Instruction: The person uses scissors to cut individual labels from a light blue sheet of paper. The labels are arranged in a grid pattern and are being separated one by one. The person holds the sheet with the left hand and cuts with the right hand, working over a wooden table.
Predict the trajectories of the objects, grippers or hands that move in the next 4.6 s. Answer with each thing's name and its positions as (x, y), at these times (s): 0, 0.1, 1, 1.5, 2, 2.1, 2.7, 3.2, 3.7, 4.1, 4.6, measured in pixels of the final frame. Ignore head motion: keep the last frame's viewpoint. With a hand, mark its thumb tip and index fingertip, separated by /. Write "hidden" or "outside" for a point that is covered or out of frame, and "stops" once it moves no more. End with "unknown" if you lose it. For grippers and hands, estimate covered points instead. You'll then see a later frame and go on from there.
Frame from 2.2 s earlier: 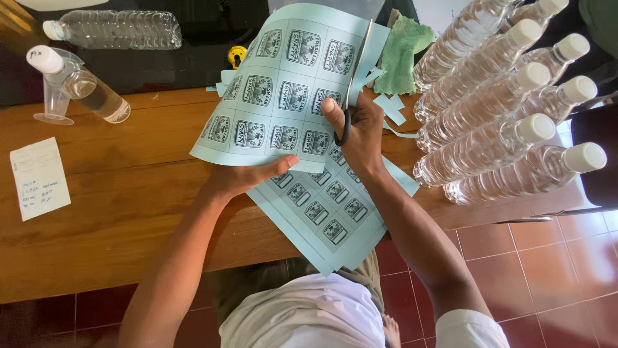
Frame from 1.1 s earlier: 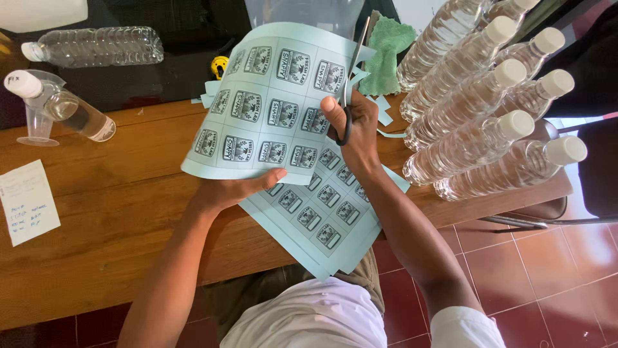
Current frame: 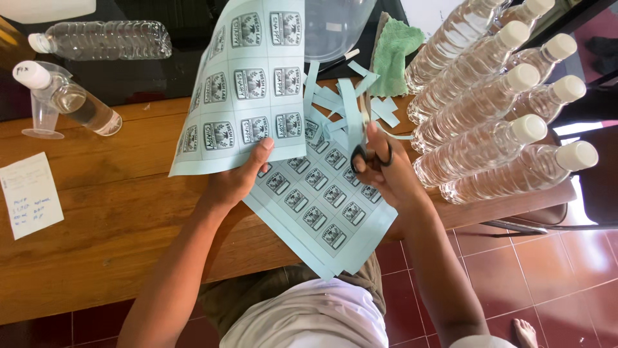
light blue label sheet: (246, 85) (248, 87) (272, 133) (244, 97) (165, 75) (147, 72) (172, 80) (170, 79) (166, 77) stops
black-handled scissors: (370, 135) (374, 141) (377, 77) (364, 90) (343, 110) (335, 131) (323, 154) (323, 154) (322, 149) (320, 146) (318, 144)
left hand: (270, 143)/(266, 140) (273, 140)/(273, 155) (238, 168)/(243, 134) (190, 131)/(209, 86) (129, 116)/(131, 75) (102, 116)/(110, 72) (117, 111)/(115, 74) (118, 112)/(111, 74) (120, 110)/(114, 73) (116, 107)/(113, 74) (112, 102)/(107, 73)
right hand: (370, 121)/(352, 134) (368, 130)/(359, 145) (335, 84)/(346, 67) (326, 121)/(337, 98) (325, 137)/(321, 125) (322, 157)/(319, 145) (314, 186)/(311, 167) (312, 182)/(312, 166) (312, 174)/(313, 163) (309, 170)/(317, 166) (307, 168)/(315, 165)

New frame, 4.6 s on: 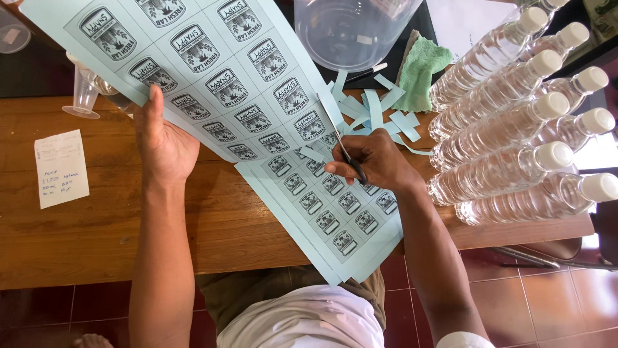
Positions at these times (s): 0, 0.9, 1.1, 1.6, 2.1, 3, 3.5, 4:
light blue label sheet: (205, 70) (219, 84) (206, 73) (210, 70) (221, 72) stops
black-handled scissors: (342, 148) (341, 162) (340, 161) (331, 166) (328, 161) stops
left hand: (156, 87)/(156, 60) (166, 83)/(162, 60) (157, 84)/(152, 59) (155, 79)/(157, 58) (172, 87)/(168, 68) (172, 82)/(173, 63) (174, 81)/(177, 65) (174, 82)/(178, 66)
right hand: (329, 171)/(336, 169) (338, 194)/(331, 178) (332, 194)/(326, 175) (318, 195)/(323, 176) (314, 186)/(317, 169) (313, 185)/(319, 170) stops

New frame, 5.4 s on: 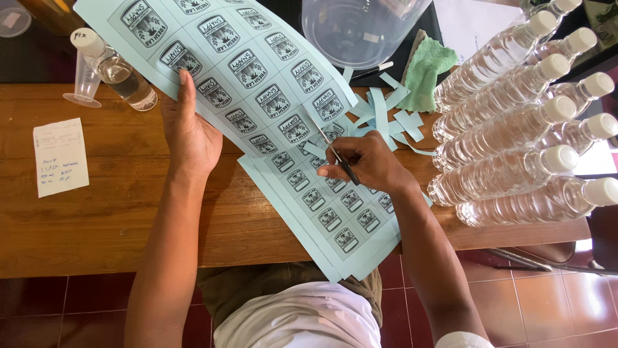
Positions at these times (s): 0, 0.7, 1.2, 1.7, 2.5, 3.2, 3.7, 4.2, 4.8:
light blue label sheet: (234, 66) (225, 62) (233, 60) (247, 65) stops
black-handled scissors: (333, 151) (334, 155) (319, 166) stops
left hand: (183, 70)/(187, 53) (169, 70)/(174, 48) (186, 74)/(188, 54) (202, 81)/(204, 71) (203, 79)/(209, 68) (204, 78)/(206, 64) (202, 79)/(206, 66) (203, 79)/(206, 65) (210, 78)/(208, 63)
right hand: (322, 172)/(330, 165) (321, 182)/(330, 167) (304, 195)/(314, 174) (305, 195)/(312, 174) (306, 193)/(311, 173) (306, 193)/(312, 172) (306, 195)/(311, 174) (305, 192)/(312, 173) (306, 183)/(316, 173)

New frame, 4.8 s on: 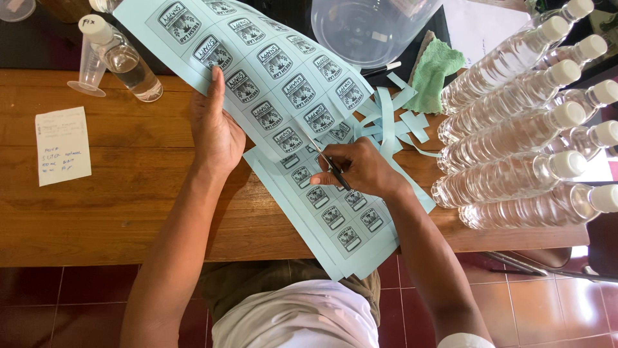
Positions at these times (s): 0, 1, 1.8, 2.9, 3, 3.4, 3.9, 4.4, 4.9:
light blue label sheet: (259, 62) (233, 55) (263, 66) (259, 66) (260, 66) (237, 61) (254, 72) (285, 78) (274, 94)
black-handled scissors: (327, 161) (332, 168) (314, 173) (315, 170) (315, 170) (322, 170) (359, 121) (405, 111) (398, 105)
left hand: (222, 71)/(220, 55) (179, 66)/(179, 55) (224, 72)/(235, 59) (222, 72)/(232, 58) (222, 72)/(232, 57) (187, 69)/(204, 38) (214, 81)/(241, 53) (265, 108)/(277, 87) (290, 108)/(301, 131)
right hand: (312, 180)/(322, 171) (315, 192)/(335, 177) (303, 203)/(306, 179) (304, 194)/(314, 182) (304, 194)/(313, 181) (309, 202)/(329, 182) (325, 140)/(337, 116) (368, 110)/(386, 93) (366, 107)/(369, 102)

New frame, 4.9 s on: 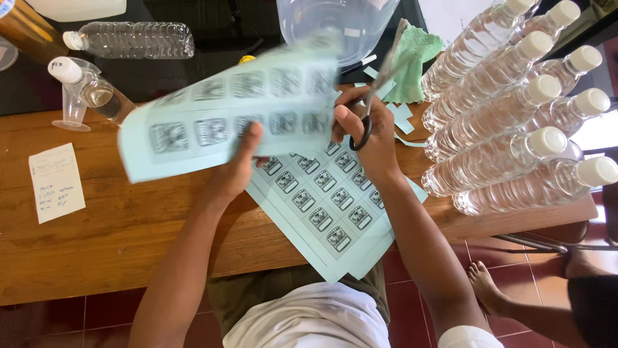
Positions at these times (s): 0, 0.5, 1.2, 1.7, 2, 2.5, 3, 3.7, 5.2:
light blue label sheet: (239, 108) (213, 91) (218, 98) (218, 100) (218, 98) (217, 96) (214, 97) (240, 98) (245, 98)
black-handled scissors: (369, 102) (305, 165) (305, 155) (305, 155) (306, 155) (305, 153) (305, 162) (316, 147) (316, 145)
left hand: (254, 121)/(275, 140) (252, 121)/(258, 154) (260, 128)/(260, 144) (262, 126)/(264, 150) (263, 126)/(263, 150) (264, 127)/(264, 158) (256, 123)/(260, 149) (273, 132)/(265, 114) (281, 136)/(267, 115)
right hand: (337, 108)/(341, 102) (287, 185)/(286, 173) (290, 181)/(295, 174) (286, 183)/(294, 176) (289, 185)/(297, 178) (286, 178)/(300, 177) (288, 190)/(293, 181) (294, 174)/(309, 173) (296, 163)/(300, 150)

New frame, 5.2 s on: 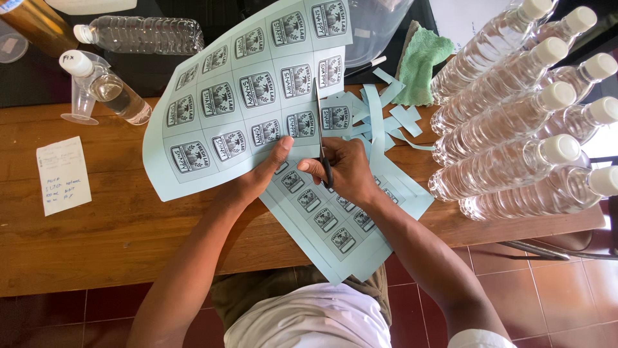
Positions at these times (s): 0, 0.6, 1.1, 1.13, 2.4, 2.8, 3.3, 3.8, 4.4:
light blue label sheet: (253, 97) (266, 98) (267, 97) (267, 97) (282, 101) (282, 101) (286, 109) stops
black-handled scissors: (323, 145) (330, 146) (330, 144) (330, 144) (338, 130) (337, 130) (351, 124) (348, 124) (357, 118)
left hand: (289, 135)/(275, 114) (294, 142)/(287, 117) (298, 143)/(292, 156) (298, 143)/(291, 158) (304, 149)/(299, 140) (301, 153)/(299, 130) (303, 161)/(299, 122) (305, 163)/(306, 131) (307, 165)/(314, 142)
right hand: (302, 163)/(305, 150) (303, 166)/(312, 163) (303, 159)/(309, 160) (303, 159)/(308, 159) (311, 148)/(320, 154) (312, 147)/(320, 157) (328, 136)/(334, 147) (324, 133)/(327, 141) (337, 130)/(339, 142)

